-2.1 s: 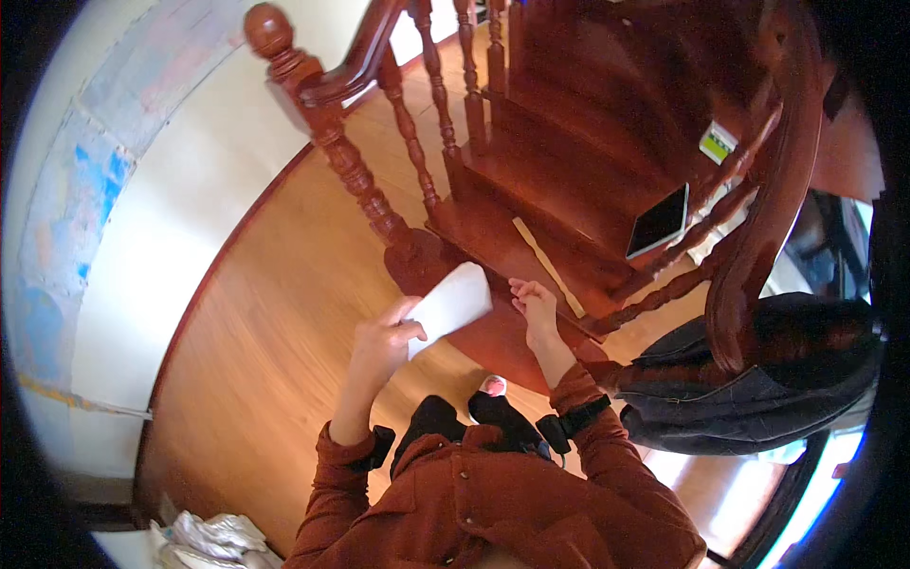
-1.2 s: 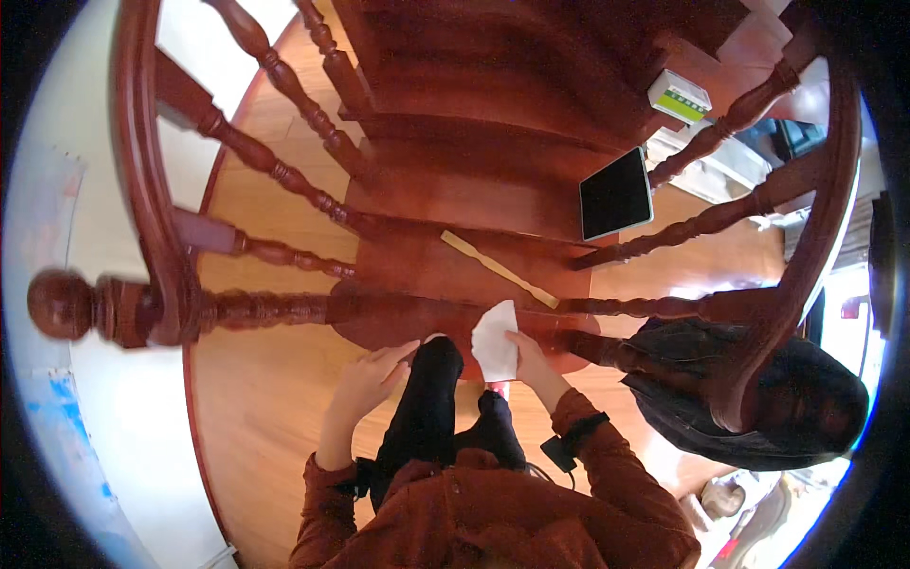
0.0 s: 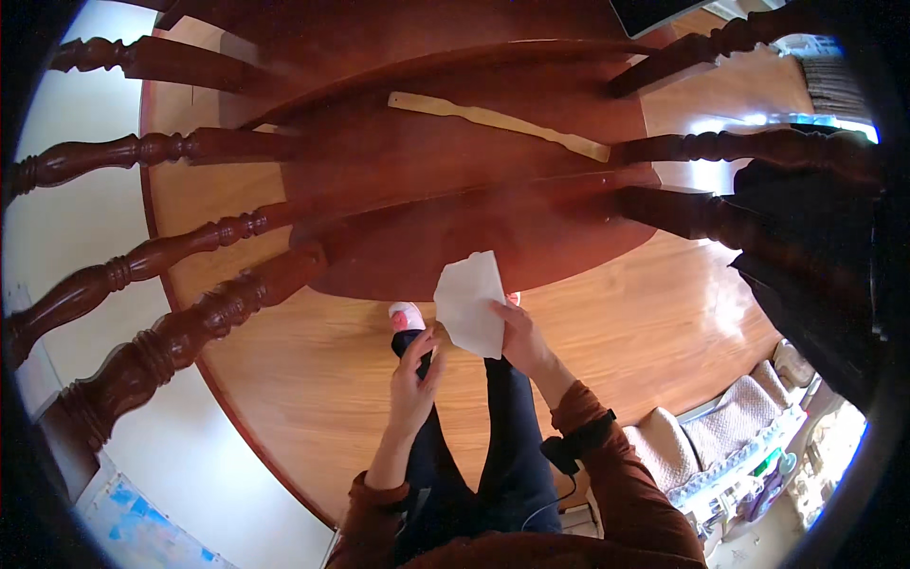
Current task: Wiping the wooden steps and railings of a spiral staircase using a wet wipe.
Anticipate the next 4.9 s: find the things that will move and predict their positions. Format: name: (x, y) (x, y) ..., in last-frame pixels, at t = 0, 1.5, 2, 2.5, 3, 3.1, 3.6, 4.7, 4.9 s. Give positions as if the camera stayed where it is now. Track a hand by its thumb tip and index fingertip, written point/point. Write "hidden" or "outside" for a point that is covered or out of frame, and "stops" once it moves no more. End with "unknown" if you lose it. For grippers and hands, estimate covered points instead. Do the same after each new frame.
white wet wipe: (471, 303) (306, 408) (514, 49) hidden hidden hidden hidden hidden hidden
left hand: (442, 357)/(429, 332) (301, 455)/(255, 417) (314, 69)/(400, 99) unknown
right hand: (496, 301)/(475, 295) (368, 362)/(288, 326) unknown

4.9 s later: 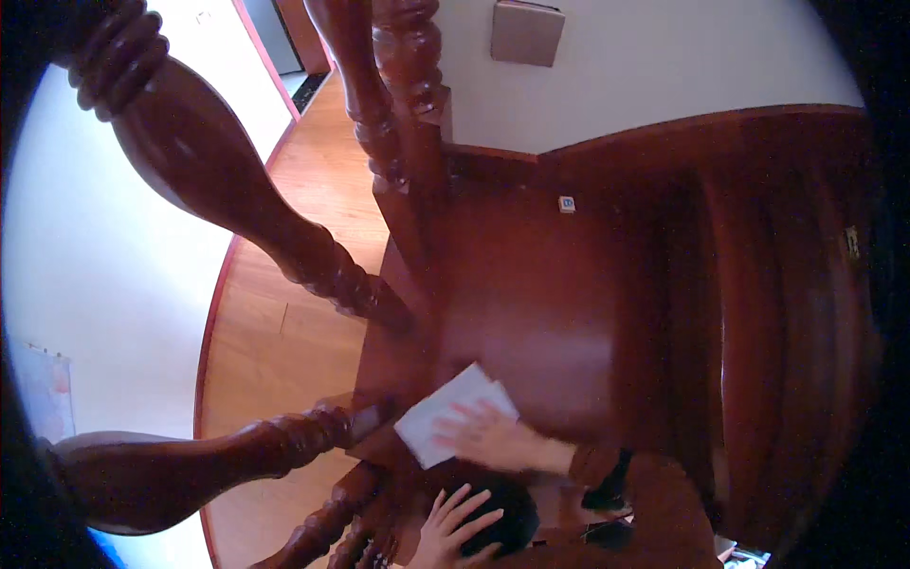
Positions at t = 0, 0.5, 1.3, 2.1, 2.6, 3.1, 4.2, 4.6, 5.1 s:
white wet wipe: (455, 415) (449, 429) (631, 336) (586, 420) (645, 417) (508, 437) (748, 468) (713, 546) hidden
left hand: (496, 543)/(502, 511) (506, 562)/(517, 537) outside outside outside outside outside outside outside
right hand: (463, 455)/(442, 432) (453, 471)/(432, 448) (611, 358)/(613, 339) (556, 443)/(573, 418) (613, 432)/(640, 410) (489, 468)/(486, 445) (734, 477)/(748, 457) (698, 558)/(707, 548) (813, 470)/(819, 453)

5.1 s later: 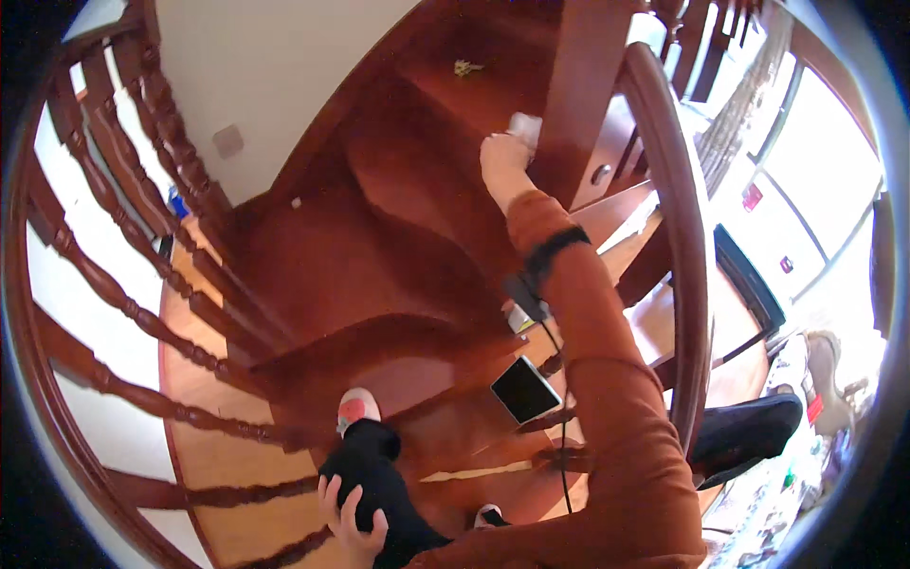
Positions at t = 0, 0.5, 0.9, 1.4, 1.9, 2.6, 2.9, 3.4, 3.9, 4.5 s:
white wet wipe: (523, 134) (531, 146) (491, 245) (645, 205) (640, 204) (482, 327) (458, 357) (458, 300) (397, 293) (263, 346)
left hand: (378, 512)/(358, 491) (376, 513)/(356, 490) (380, 520)/(362, 500) (375, 504)/(355, 482) (374, 495)/(357, 472) (379, 525)/(358, 506) (382, 536)/(364, 520) (382, 553)/(362, 533) (371, 554)/(345, 533) (354, 531)/(325, 511)
right hand: (494, 158)/(496, 151) (507, 175)/(515, 175) (508, 246)/(506, 252) (636, 166)/(629, 167) (632, 167)/(622, 171) (518, 321)/(498, 325) (475, 352)/(465, 361) (459, 320)/(462, 300) (393, 316)/(397, 293) (272, 360)/(264, 350)

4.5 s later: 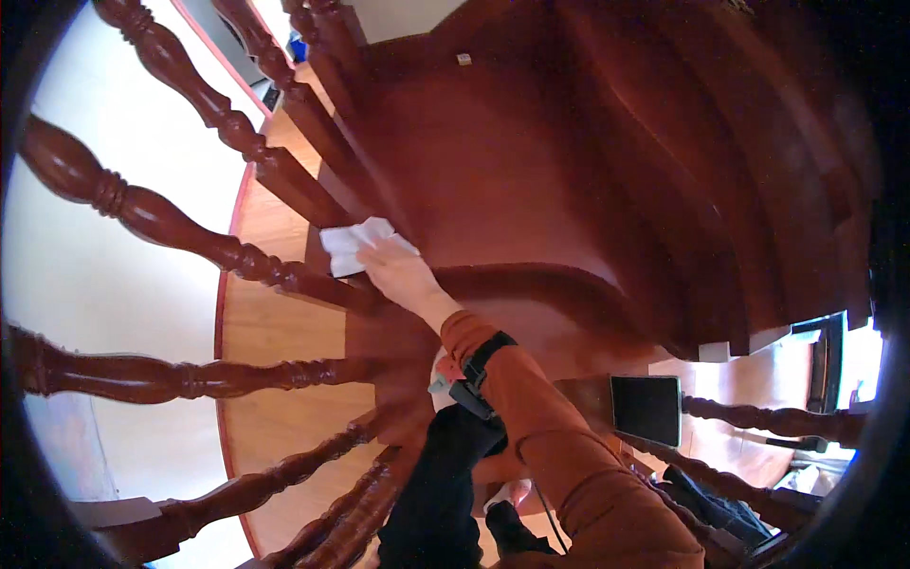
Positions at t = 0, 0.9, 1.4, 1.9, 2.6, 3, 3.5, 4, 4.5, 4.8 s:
white wet wipe: (364, 246) (448, 294) (621, 329) (656, 352) (603, 338) (422, 358) (549, 284) (387, 344) (618, 333) (475, 327)
left hand: (416, 559)/(390, 535) (409, 548)/(384, 520) (427, 551)/(407, 524) outside/(422, 548) outside (437, 568)/(418, 546) (413, 565)/(394, 543) outside/(395, 551) outside/(399, 565) outside
right hand: (373, 271)/(364, 253) (453, 315)/(443, 296) (616, 344)/(627, 324) (632, 340)/(656, 337) (570, 350)/(591, 329) (412, 391)/(413, 362) (517, 279)/(542, 265) (385, 369)/(381, 346) (600, 337)/(616, 320) (467, 352)/(468, 328)

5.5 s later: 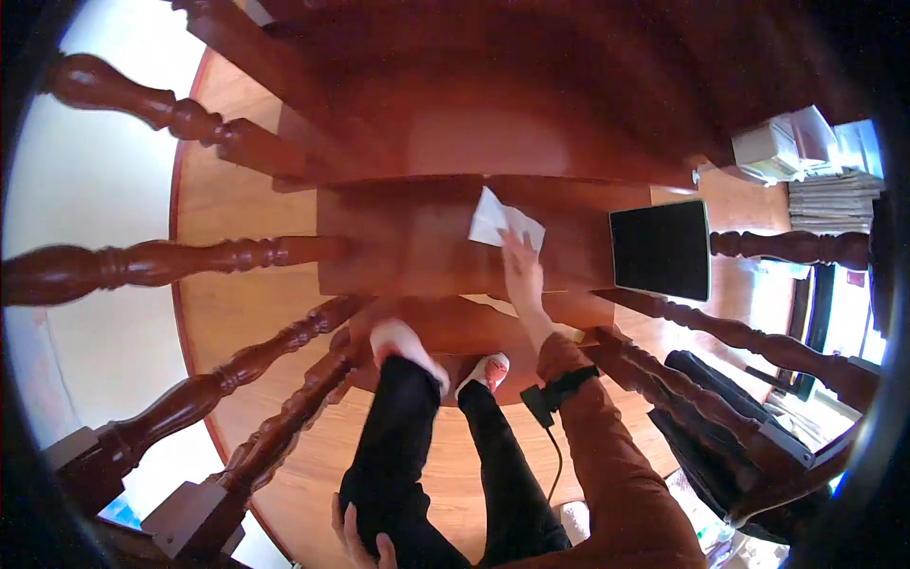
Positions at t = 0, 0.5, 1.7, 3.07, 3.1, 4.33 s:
white wet wipe: (505, 225) (498, 247) (513, 225) (588, 224) (589, 217) (613, 196)
left hand: (383, 532)/(350, 505) (432, 470)/(430, 451) (413, 466)/(415, 454) (410, 453)/(411, 448) (409, 453)/(410, 448) (403, 442)/(405, 436)
right hand: (511, 246)/(507, 231) (484, 263)/(475, 240) (488, 223)/(499, 199) (591, 198)/(596, 192) (588, 197)/(599, 190) (639, 191)/(630, 176)

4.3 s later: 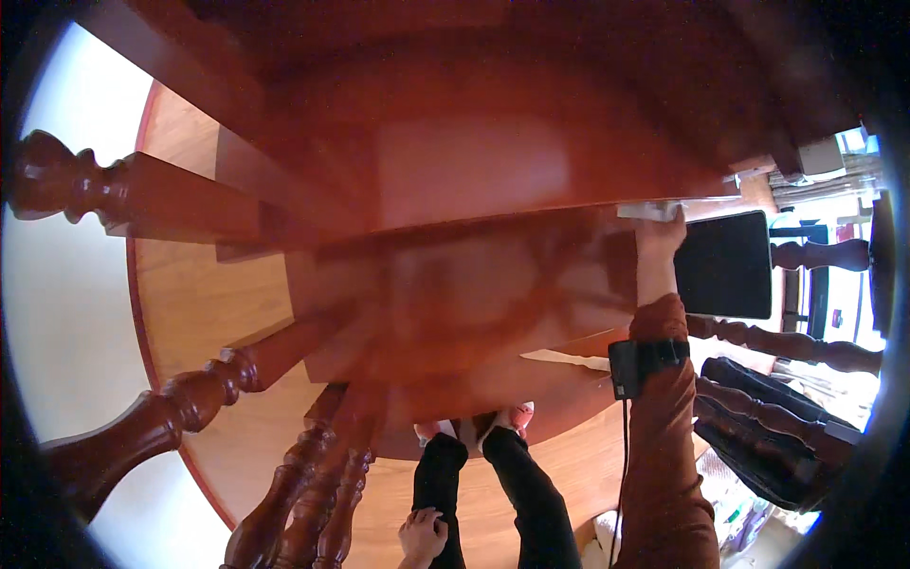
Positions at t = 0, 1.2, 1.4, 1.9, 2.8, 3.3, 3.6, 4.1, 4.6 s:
white wet wipe: (647, 211) (465, 315) (370, 330) (570, 290) (565, 356) (552, 411) (570, 351) (570, 384) (565, 366)
bamboo back scratcher stick: (573, 360) (573, 360) (573, 360) (573, 360) (537, 342) (519, 401) (520, 327) (559, 250) (559, 250)
left hand: (438, 523)/(438, 515) (451, 528)/(450, 520) (453, 527)/(452, 518) (451, 531)/(450, 524) (446, 513)/(448, 506) (473, 541)/(475, 534) (484, 542)/(486, 536) (480, 543)/(483, 535) (471, 546)/(475, 538)
right hand: (678, 202)/(663, 185) (460, 327)/(457, 302) (364, 361)/(347, 334) (553, 294)/(561, 268) (566, 356)/(571, 332) (550, 421)/(550, 395) (569, 366)/(572, 337) (577, 389)/(580, 373) (556, 387)/(559, 361)

